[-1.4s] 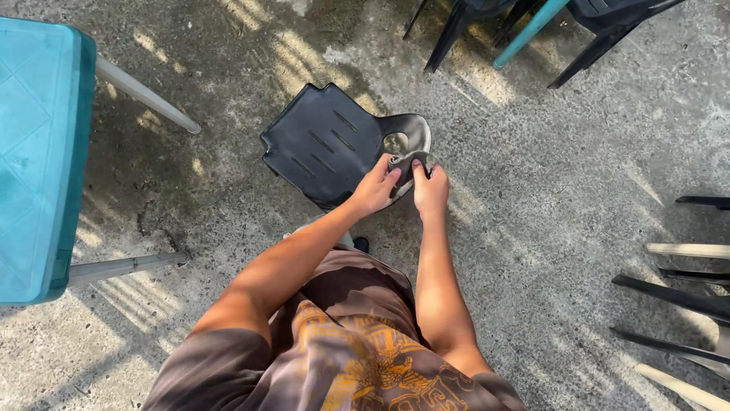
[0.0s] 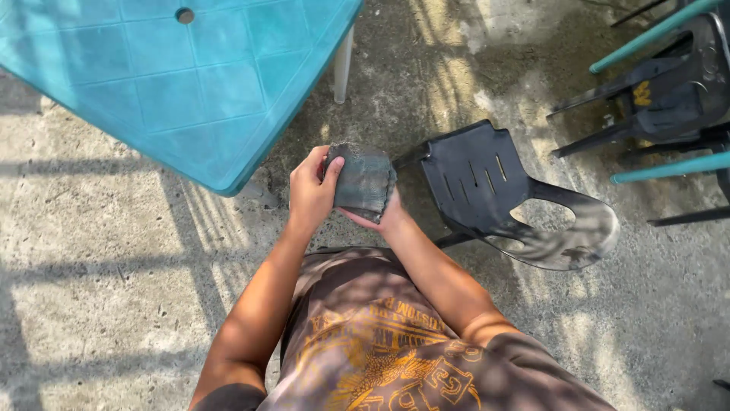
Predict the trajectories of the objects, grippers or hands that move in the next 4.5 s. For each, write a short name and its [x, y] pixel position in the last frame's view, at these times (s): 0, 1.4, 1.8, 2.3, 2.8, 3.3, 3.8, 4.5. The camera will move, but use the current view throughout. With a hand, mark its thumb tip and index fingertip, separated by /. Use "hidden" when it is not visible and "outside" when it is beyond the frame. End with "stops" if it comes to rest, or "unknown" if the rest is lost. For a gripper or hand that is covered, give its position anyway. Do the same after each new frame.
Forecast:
folded dark gray cloth: [362, 183] [188, 136] [210, 112] [274, 99] [262, 79] [277, 88] [258, 55] [304, 2]
left hand: [343, 160]/[338, 150] [185, 160]/[170, 148] [217, 136]/[198, 121] [250, 98]/[231, 88] [246, 65]/[219, 52] [251, 89]/[233, 59] [263, 109]/[226, 59] [287, 77]/[249, 41]
right hand: [376, 154]/[343, 156] [203, 155]/[169, 127] [218, 133]/[197, 107] [292, 115]/[260, 90] [262, 93]/[245, 63] [291, 112]/[264, 76] [265, 78]/[243, 38] [307, 30]/outside

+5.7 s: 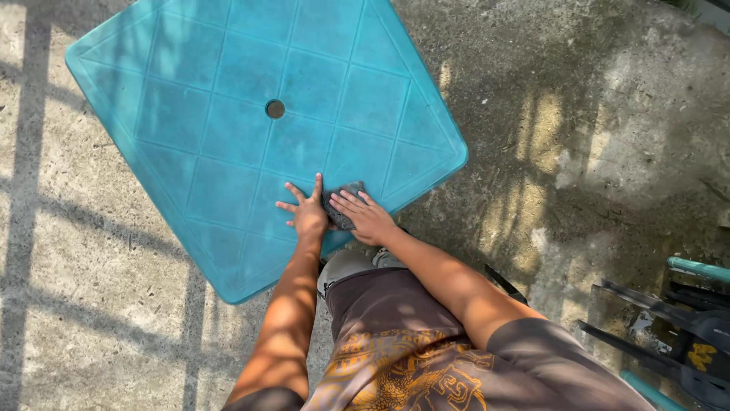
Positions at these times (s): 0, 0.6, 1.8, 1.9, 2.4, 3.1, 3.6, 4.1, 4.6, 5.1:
folded dark gray cloth: [346, 203] [368, 209] [337, 182] [336, 208] [301, 187] [313, 240] [251, 180] [288, 250] [280, 282] [211, 255]
left hand: [327, 219]/[319, 172] [337, 229]/[314, 173] [307, 215]/[291, 165] [307, 217]/[290, 167] [280, 215]/[264, 188] [304, 251]/[305, 228] [235, 235]/[224, 214] [281, 277]/[280, 252] [274, 306]/[281, 282] [206, 277]/[211, 257]
right hand: [351, 233]/[332, 198] [355, 231]/[358, 197] [333, 212]/[323, 171] [330, 238]/[323, 197] [297, 213]/[288, 174] [296, 275]/[294, 249] [254, 208]/[234, 173] [287, 278]/[278, 250] [274, 310]/[270, 282] [198, 280]/[197, 246]

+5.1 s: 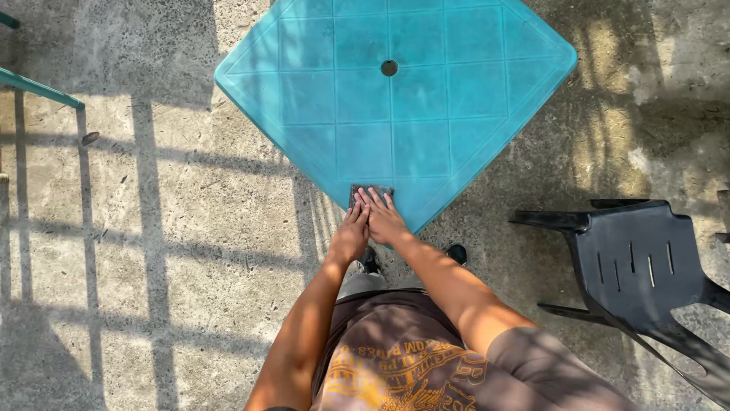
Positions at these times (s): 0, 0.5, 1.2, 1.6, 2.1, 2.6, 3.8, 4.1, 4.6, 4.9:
folded dark gray cloth: [371, 200] [387, 239] [496, 237] [631, 253] [728, 251] outside outside outside outside outside
black plastic chair: [650, 280] [650, 280] [650, 280] [650, 280] [650, 280] [650, 280] [650, 280] [650, 280] outside outside
left hand: [365, 227]/[366, 207] [387, 263]/[391, 236] [495, 241]/[488, 219] [626, 244]/[625, 238] [724, 233]/[725, 230] outside outside outside outside outside
right hand: [364, 226]/[357, 195] [388, 266]/[377, 234] [518, 235]/[501, 234] [650, 254]/[630, 243] outside outside outside outside outside outside

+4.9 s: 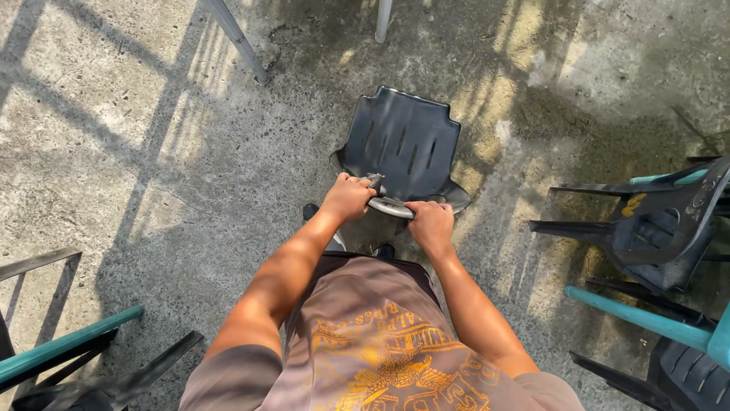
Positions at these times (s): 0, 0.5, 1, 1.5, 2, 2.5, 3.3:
folded dark gray cloth: [374, 180] [311, 62] outside [313, 4] [294, 19] [209, 98] [7, 194]
black plastic chair: [401, 156] [355, 91] [317, 16] [321, 32] [328, 39] [346, 33] [346, 33]
left hand: [365, 209]/[371, 198] [312, 88]/[316, 77] [286, 6]/outside [339, 38]/outside [302, 29]/[297, 16] [198, 92]/[190, 82] outside
right hand: [417, 217]/[408, 204] [359, 81]/[353, 74] outside [361, 36]/[350, 24] [359, 63]/[357, 41] [218, 62]/[223, 91] [12, 180]/[7, 185]

